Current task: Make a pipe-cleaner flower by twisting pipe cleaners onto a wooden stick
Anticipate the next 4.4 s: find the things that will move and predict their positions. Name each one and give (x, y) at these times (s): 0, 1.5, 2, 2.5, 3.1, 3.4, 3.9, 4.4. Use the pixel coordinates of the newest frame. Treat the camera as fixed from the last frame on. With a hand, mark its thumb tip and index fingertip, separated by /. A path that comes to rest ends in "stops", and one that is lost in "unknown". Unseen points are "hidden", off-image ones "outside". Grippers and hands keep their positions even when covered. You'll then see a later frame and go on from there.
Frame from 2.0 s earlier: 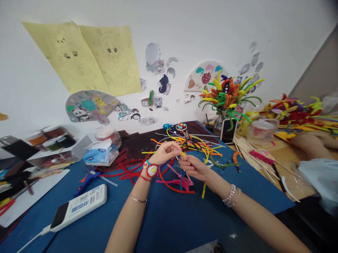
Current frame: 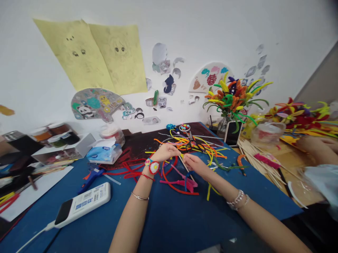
yellow pipe cleaner: (182, 155) (186, 154) (182, 154) (178, 161) (178, 156) (179, 159) (181, 155) (182, 158)
left hand: (181, 154)/(180, 156) (184, 152)/(183, 153) (184, 154)/(181, 156) (165, 160)/(165, 159) (169, 159)/(168, 161) (180, 164)/(178, 166) (181, 157)/(179, 158) (183, 154)/(181, 156)
right hand: (184, 159)/(186, 164) (188, 156)/(191, 163) (186, 158)/(188, 163) (182, 163)/(184, 166) (184, 161)/(181, 158) (184, 161)/(179, 159) (184, 159)/(183, 157) (184, 160)/(182, 159)

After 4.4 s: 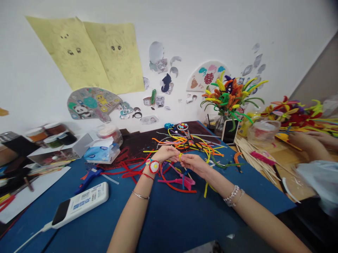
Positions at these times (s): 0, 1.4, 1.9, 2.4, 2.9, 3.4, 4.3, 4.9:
yellow pipe cleaner: (180, 157) (181, 154) (183, 153) (182, 153) (189, 151) (187, 152) (181, 154) (178, 157)
left hand: (181, 153)/(179, 154) (181, 153)/(179, 155) (182, 153)/(181, 153) (182, 153)/(181, 155) (186, 151)/(187, 151) (185, 150)/(185, 153) (180, 155)/(179, 156) (161, 157)/(161, 158)
right hand: (182, 159)/(180, 158) (183, 157)/(185, 162) (185, 154)/(188, 160) (184, 157)/(187, 162) (190, 153)/(195, 157) (190, 153)/(193, 158) (186, 155)/(185, 157) (180, 167)/(185, 171)

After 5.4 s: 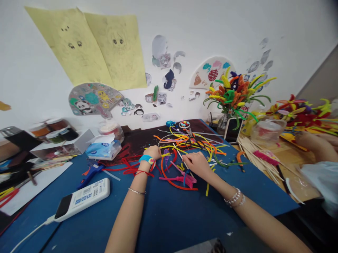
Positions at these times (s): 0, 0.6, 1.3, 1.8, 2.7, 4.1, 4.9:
yellow pipe cleaner: (180, 155) (179, 154) (179, 154) (176, 150) (176, 142) (165, 127) (170, 129)
short yellow pipe cleaner: (165, 155) (164, 152) (165, 152) (172, 152) (172, 142) hidden hidden
black-handled scissors: (192, 139) (192, 139) (192, 139) (192, 139) (194, 140) (178, 147) (179, 147)
left hand: (160, 157)/(161, 157) (159, 156)/(160, 156) (161, 160)/(161, 160) (181, 159)/(179, 156) (179, 144)/(181, 143) (161, 129)/(162, 126) (168, 135)/(170, 129)
right hand: (185, 157)/(186, 164) (184, 158)/(186, 164) (183, 159)/(186, 165) (183, 161)/(176, 155) (200, 144)/(200, 145) (183, 159)/(175, 163) (183, 154)/(176, 164)

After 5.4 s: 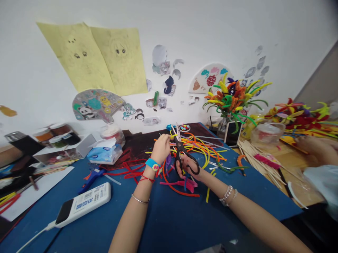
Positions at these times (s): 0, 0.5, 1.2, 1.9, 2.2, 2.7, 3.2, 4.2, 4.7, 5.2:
yellow pipe cleaner: (172, 137) (170, 138) (181, 151) (183, 154) (183, 153) (182, 151) (182, 151) (181, 157) (179, 157) (177, 158)
black-handled scissors: (180, 149) (188, 149) (194, 170) stops
left hand: (170, 139)/(174, 140) (170, 140)/(171, 139) (182, 155)/(183, 158) (179, 152)/(187, 156) (183, 152)/(184, 156) (183, 150)/(182, 153) (182, 148)/(182, 150) (180, 154)/(181, 154) (179, 154)/(179, 155) (175, 157)/(176, 160)
right hand: (184, 156)/(178, 166) (186, 153)/(193, 155) (186, 154)/(182, 153) (190, 150)/(184, 150) (189, 150)/(184, 148) (189, 149)/(188, 148) (185, 153)/(183, 155) (183, 162)/(183, 165) (179, 160)/(181, 165) (179, 162)/(180, 165)

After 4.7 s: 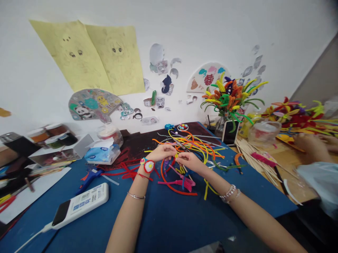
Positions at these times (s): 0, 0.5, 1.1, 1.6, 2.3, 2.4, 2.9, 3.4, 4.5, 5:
yellow pipe cleaner: (176, 156) (175, 158) (177, 154) (184, 151) (183, 148) (182, 149) (182, 150) (181, 150) (182, 147) (183, 148)
left hand: (176, 154)/(177, 154) (173, 156)/(174, 159) (176, 153)/(176, 156) (182, 151)/(187, 150) (185, 151)/(185, 150) (184, 151)/(183, 150) (183, 153)/(182, 154) (180, 150)/(179, 152) (181, 149)/(183, 150) (181, 148)/(182, 148)
right hand: (177, 160)/(179, 164) (177, 161)/(178, 164) (180, 158)/(177, 160) (185, 151)/(185, 155) (186, 149)/(184, 153) (184, 152)/(182, 153) (185, 153)/(182, 155) (184, 153)/(182, 153) (184, 151)/(183, 153) (185, 152)/(186, 157)

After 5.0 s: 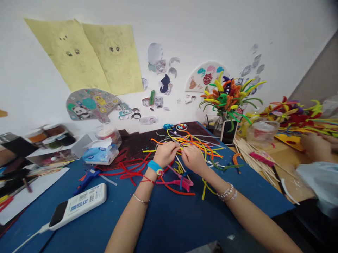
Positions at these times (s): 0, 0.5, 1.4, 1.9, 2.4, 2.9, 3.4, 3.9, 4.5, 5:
left hand: (179, 148)/(180, 148) (182, 146)/(181, 155) (176, 149)/(175, 156) (177, 149)/(175, 156) (178, 146)/(176, 153) (179, 146)/(178, 151) (179, 149)/(178, 153) (182, 149)/(180, 155) (183, 151)/(182, 153) (181, 151)/(180, 152)
right hand: (183, 152)/(183, 157) (185, 152)/(186, 155) (181, 155)/(177, 153) (181, 153)/(179, 153) (182, 151)/(182, 150) (185, 152)/(181, 148) (185, 150)/(182, 152) stops

